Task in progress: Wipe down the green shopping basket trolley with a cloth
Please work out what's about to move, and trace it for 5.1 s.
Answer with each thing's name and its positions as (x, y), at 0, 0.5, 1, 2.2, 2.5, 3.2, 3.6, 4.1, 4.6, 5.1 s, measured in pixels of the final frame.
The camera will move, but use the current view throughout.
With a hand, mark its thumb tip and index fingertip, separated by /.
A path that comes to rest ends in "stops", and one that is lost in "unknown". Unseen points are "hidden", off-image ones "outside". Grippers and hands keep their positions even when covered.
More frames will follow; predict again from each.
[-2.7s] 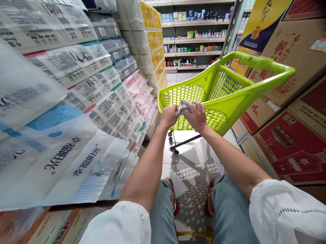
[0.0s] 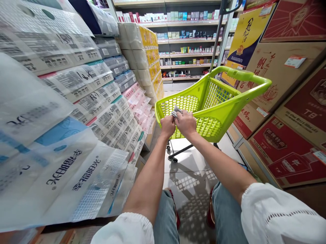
green shopping basket trolley: (202, 107) (200, 107) (199, 108) (198, 107) (198, 107) (196, 107) (195, 107) (192, 107) stops
grey striped cloth: (177, 112) (195, 107) (204, 103) (193, 106) (200, 104) (204, 102) (210, 99) (201, 103) (197, 105) (197, 105)
left hand: (175, 118)/(176, 123) (176, 115)/(176, 121) (185, 116)/(185, 120) (184, 115)/(183, 119) (185, 114)/(185, 118) (193, 113)/(195, 115) (190, 112)/(190, 116) (194, 111)/(194, 115) stops
right hand: (179, 117)/(180, 114) (194, 111)/(196, 110) (203, 111)/(203, 104) (195, 114)/(193, 108) (200, 111)/(201, 105) (203, 110)/(204, 103) (208, 108)/(208, 101) (203, 110)/(202, 104) (198, 113)/(196, 106) (200, 113)/(199, 105)

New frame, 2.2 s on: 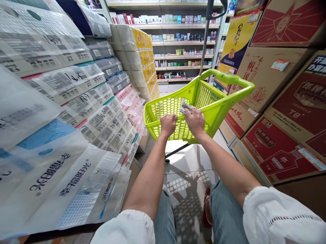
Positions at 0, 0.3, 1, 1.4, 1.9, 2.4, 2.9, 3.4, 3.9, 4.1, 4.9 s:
grey striped cloth: (186, 108) (193, 105) (196, 103) (202, 101) (193, 105) (190, 106) (189, 107) (194, 116) (202, 115) (195, 116) (189, 118)
left hand: (177, 117)/(177, 121) (178, 115)/(178, 120) (186, 114)/(188, 117) (183, 114)/(184, 117) (186, 112)/(187, 116) (187, 113)/(188, 115) (187, 112)/(188, 116) (183, 113)/(184, 116) stops
right hand: (188, 115)/(186, 109) (193, 113)/(193, 106) (196, 111)/(196, 105) (200, 109)/(200, 102) (195, 112)/(194, 105) (191, 114)/(189, 108) (192, 114)/(191, 107) (196, 122)/(193, 118) (200, 120)/(197, 118) (196, 121)/(192, 118) (188, 122)/(184, 119)

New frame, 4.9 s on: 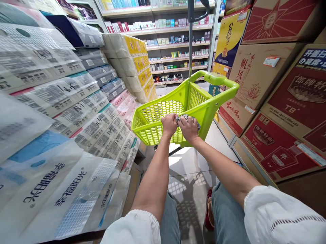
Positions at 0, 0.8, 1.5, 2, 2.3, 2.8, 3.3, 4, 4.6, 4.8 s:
grey striped cloth: (183, 120) (193, 116) (196, 113) (193, 116) (194, 122) (191, 121) (189, 122) (185, 124) (190, 140) (189, 127)
left hand: (177, 116)/(179, 118) (185, 111)/(186, 114) (184, 111)/(186, 112) (185, 111)/(186, 113) (186, 111)/(187, 112) (185, 112)/(187, 112) (184, 113)/(186, 111) (179, 132)/(180, 133) (180, 130)/(181, 127) (179, 130)/(180, 128)
right hand: (182, 125)/(178, 121) (194, 119)/(191, 115) (197, 118)/(194, 115) (195, 120)/(192, 117) (195, 124)/(192, 120) (191, 123)/(188, 120) (190, 125)/(187, 122) (188, 128)/(184, 124) (187, 143)/(185, 141) (189, 132)/(186, 128)

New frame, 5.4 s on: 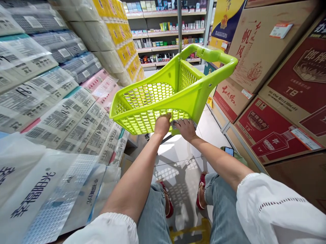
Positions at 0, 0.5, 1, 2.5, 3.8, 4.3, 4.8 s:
green shopping basket trolley: (170, 94) (170, 94) (173, 93) (177, 94) (176, 95) (178, 95) (179, 95)
grey striped cloth: (180, 124) (180, 125) (179, 109) (181, 110) (167, 109) (174, 126) (169, 112)
left hand: (169, 117)/(170, 115) (170, 117)/(172, 115) (171, 117)/(172, 117) (174, 118)/(176, 118) (158, 119)/(162, 115) (161, 119)/(163, 113) (162, 119)/(165, 117)
right hand: (178, 126)/(175, 124) (178, 128)/(176, 126) (181, 115)/(178, 110) (183, 114)/(180, 109) (170, 114)/(167, 110) (172, 128)/(170, 127) (172, 116)/(169, 113)

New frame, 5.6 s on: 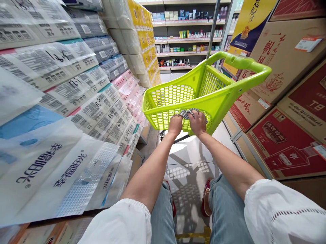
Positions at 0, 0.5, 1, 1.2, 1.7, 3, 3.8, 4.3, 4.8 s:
grey striped cloth: (188, 113) (185, 113) (187, 125) (186, 122) (186, 123) (177, 105) (178, 108) (182, 123) (180, 125)
left hand: (180, 119)/(183, 118) (174, 120)/(177, 117) (175, 119)/(179, 114) (176, 119)/(179, 115) (177, 119)/(179, 115) (172, 121)/(175, 117) stops
right hand: (191, 118)/(187, 114) (188, 118)/(184, 114) (187, 127)/(184, 125) (187, 124)/(184, 122) (187, 125)/(184, 123) (182, 112)/(179, 107) (182, 113)/(179, 109) (183, 124)/(180, 123) (183, 127)/(180, 125)

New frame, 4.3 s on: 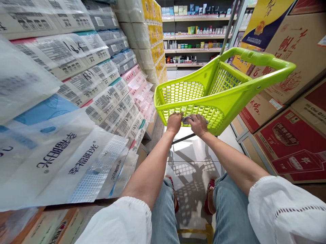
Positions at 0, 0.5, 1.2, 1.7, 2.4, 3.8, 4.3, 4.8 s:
grey striped cloth: (189, 120) (187, 122) (182, 117) (180, 107) (180, 111) (178, 121) (178, 121) (170, 105)
left hand: (180, 118)/(182, 114) (179, 119)/(182, 115) (174, 119)/(177, 117) (175, 118)/(177, 117) (175, 118)/(177, 116) (170, 120)/(172, 118) (169, 121)/(172, 120) (165, 121)/(167, 118)
right hand: (191, 121)/(187, 120) (191, 124)/(187, 122) (184, 121)/(181, 118) (185, 111)/(182, 107) (185, 113)/(182, 110) (180, 124)/(177, 122) (180, 124)/(177, 122) (174, 111)/(171, 106)

